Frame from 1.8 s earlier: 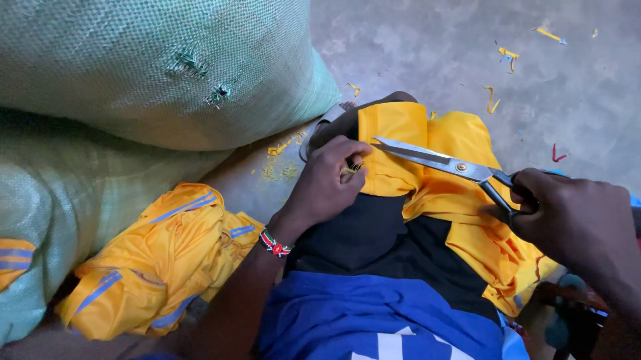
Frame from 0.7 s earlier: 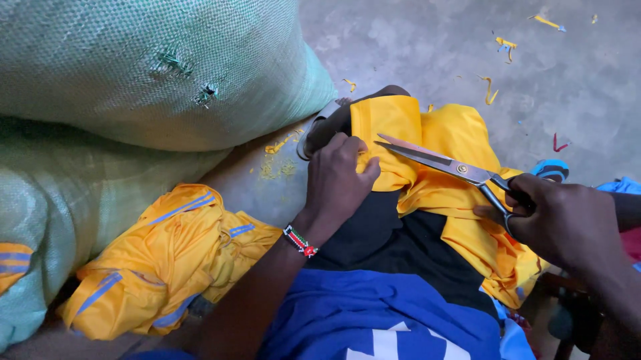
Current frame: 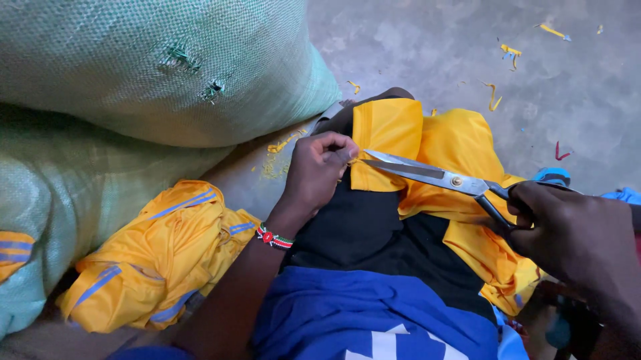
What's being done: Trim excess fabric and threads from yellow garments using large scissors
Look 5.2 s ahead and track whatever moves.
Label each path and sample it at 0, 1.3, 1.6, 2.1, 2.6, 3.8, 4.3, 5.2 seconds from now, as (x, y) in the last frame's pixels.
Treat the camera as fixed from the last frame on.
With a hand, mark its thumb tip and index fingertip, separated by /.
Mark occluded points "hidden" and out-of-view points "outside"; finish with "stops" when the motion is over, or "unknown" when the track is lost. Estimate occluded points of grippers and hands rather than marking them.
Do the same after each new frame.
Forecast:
large metal scissors: (457, 182) (442, 167) (466, 167) (476, 181) (450, 183) (449, 178) (460, 156) (409, 109)
left hand: (356, 148)/(357, 153) (347, 151)/(351, 153) (368, 177)/(361, 163) (360, 158)/(360, 163) (357, 161)/(358, 164) (353, 152)/(357, 156) (296, 154)/(294, 141) (373, 162)/(370, 169)
right hand: (508, 227)/(525, 216) (512, 206)/(512, 197) (501, 211)/(540, 212) (503, 228)/(553, 223) (510, 234)/(517, 215) (506, 223)/(522, 210) (514, 207)/(523, 200) (394, 183)/(420, 181)

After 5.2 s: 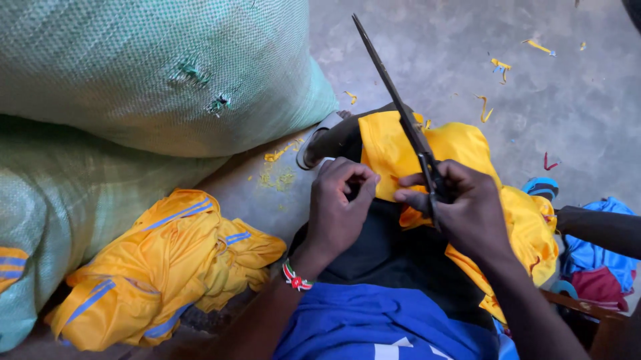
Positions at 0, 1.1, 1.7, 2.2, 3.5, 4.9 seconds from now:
large metal scissors: (411, 125) (439, 92) (431, 96) (429, 100) (437, 172) (419, 100)
yellow jersey with blue stripes: (466, 190) (502, 183) (505, 188) (503, 200) (476, 212) (507, 201)
left hand: (375, 175)/(372, 183) (393, 155)/(401, 136) (389, 147)/(392, 146) (373, 142)/(373, 139) (361, 136)/(361, 132) (368, 158)/(374, 164)
right hand: (396, 196)/(421, 195) (419, 148)/(431, 148) (413, 143)/(422, 146) (411, 150)/(421, 154) (460, 225)/(503, 214) (395, 165)/(414, 165)

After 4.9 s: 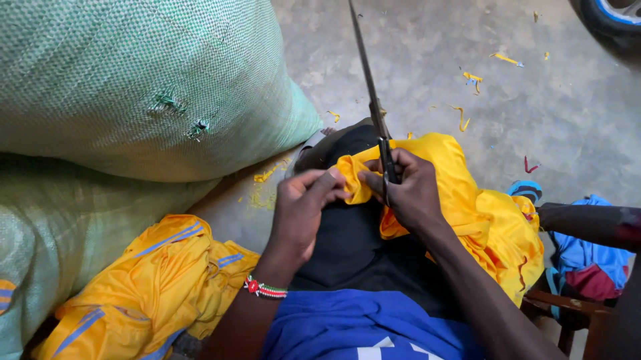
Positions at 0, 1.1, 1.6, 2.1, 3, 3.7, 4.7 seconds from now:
large metal scissors: (378, 115) (437, 173) (452, 193) (453, 198) (440, 218) (438, 228) (430, 216)
left hand: (335, 170)/(342, 176) (403, 176)/(359, 125) (418, 162)/(374, 105) (419, 168)/(365, 96) (410, 199)/(403, 166) (406, 216)/(397, 176) (417, 215)/(401, 171)
right hand: (362, 176)/(380, 174) (434, 225)/(456, 222) (453, 246)/(489, 247) (447, 254)/(482, 253) (436, 280)/(474, 265) (434, 299)/(476, 271) (432, 278)/(479, 263)

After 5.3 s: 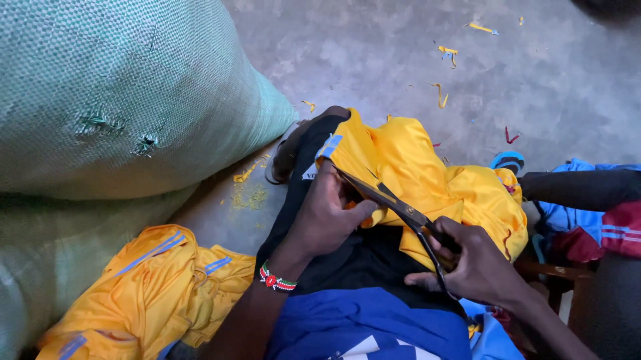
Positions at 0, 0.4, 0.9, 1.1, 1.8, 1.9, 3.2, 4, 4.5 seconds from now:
large metal scissors: (407, 212) (407, 212) (413, 220) (410, 215) (415, 224) (413, 217) (406, 211) (404, 212) (400, 210)
left hand: (379, 200)/(365, 166) (383, 203)/(366, 161) (379, 198)/(364, 168) (385, 206)/(370, 172) (374, 199)/(371, 165) (381, 202)/(373, 171) (384, 203)/(366, 167) (362, 190)/(353, 171) (369, 196)/(356, 171)
right hand: (406, 282)/(448, 255) (411, 279)/(458, 257) (410, 292)/(454, 266) (406, 289)/(449, 259) (408, 291)/(453, 267) (407, 288)/(453, 262) (407, 279)/(456, 256) (406, 281)/(451, 260) (401, 277)/(449, 255)

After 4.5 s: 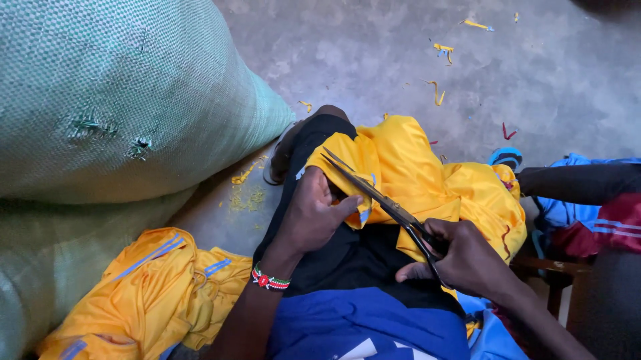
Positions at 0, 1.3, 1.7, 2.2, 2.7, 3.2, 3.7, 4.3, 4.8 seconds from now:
large metal scissors: (394, 209) (458, 187) (459, 138) (474, 115) (530, 232) (414, 156) (402, 145) (393, 141) (388, 139)
yellow jersey with blue stripes: (421, 180) (392, 168) (390, 187) (377, 181) (382, 211) (366, 213) (367, 208) (369, 182) (363, 175)
left hand: (362, 196)/(348, 171) (188, 69)/(184, 65) (219, 214)/(215, 209) (269, 143)/(267, 144) (238, 270)/(213, 280) (309, 157)/(307, 134) (305, 139)/(306, 139) (294, 117)/(295, 112) (290, 109)/(289, 105)
right hand: (397, 276)/(444, 252) (435, 245)/(469, 240) (430, 191)/(451, 190) (439, 162)/(453, 167) (501, 279)/(524, 275) (416, 200)/(444, 195) (407, 185)/(429, 180) (410, 182)/(433, 171) (405, 180)/(430, 167)

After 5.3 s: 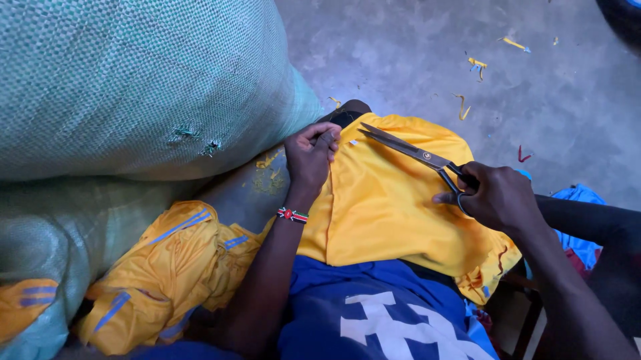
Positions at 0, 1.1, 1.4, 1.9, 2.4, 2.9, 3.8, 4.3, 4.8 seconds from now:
large metal scissors: (427, 157) (410, 150) (425, 140) (423, 150) (409, 151) (413, 150) (404, 147) (413, 139) (412, 124)
left hand: (337, 131)/(340, 128) (338, 126)/(342, 124) (328, 138)/(331, 132) (329, 144)/(334, 146) (328, 135)/(329, 140) (328, 132)/(330, 136) (327, 127)/(329, 131) (288, 136)/(287, 121) (332, 152)/(324, 146)
right hand: (434, 200)/(473, 193) (438, 188)/(473, 167) (446, 185)/(482, 170) (445, 193)/(478, 179) (434, 192)/(473, 175) (435, 193)/(474, 178) (431, 189)/(468, 167) (436, 181)/(473, 170) (410, 176)/(427, 177)

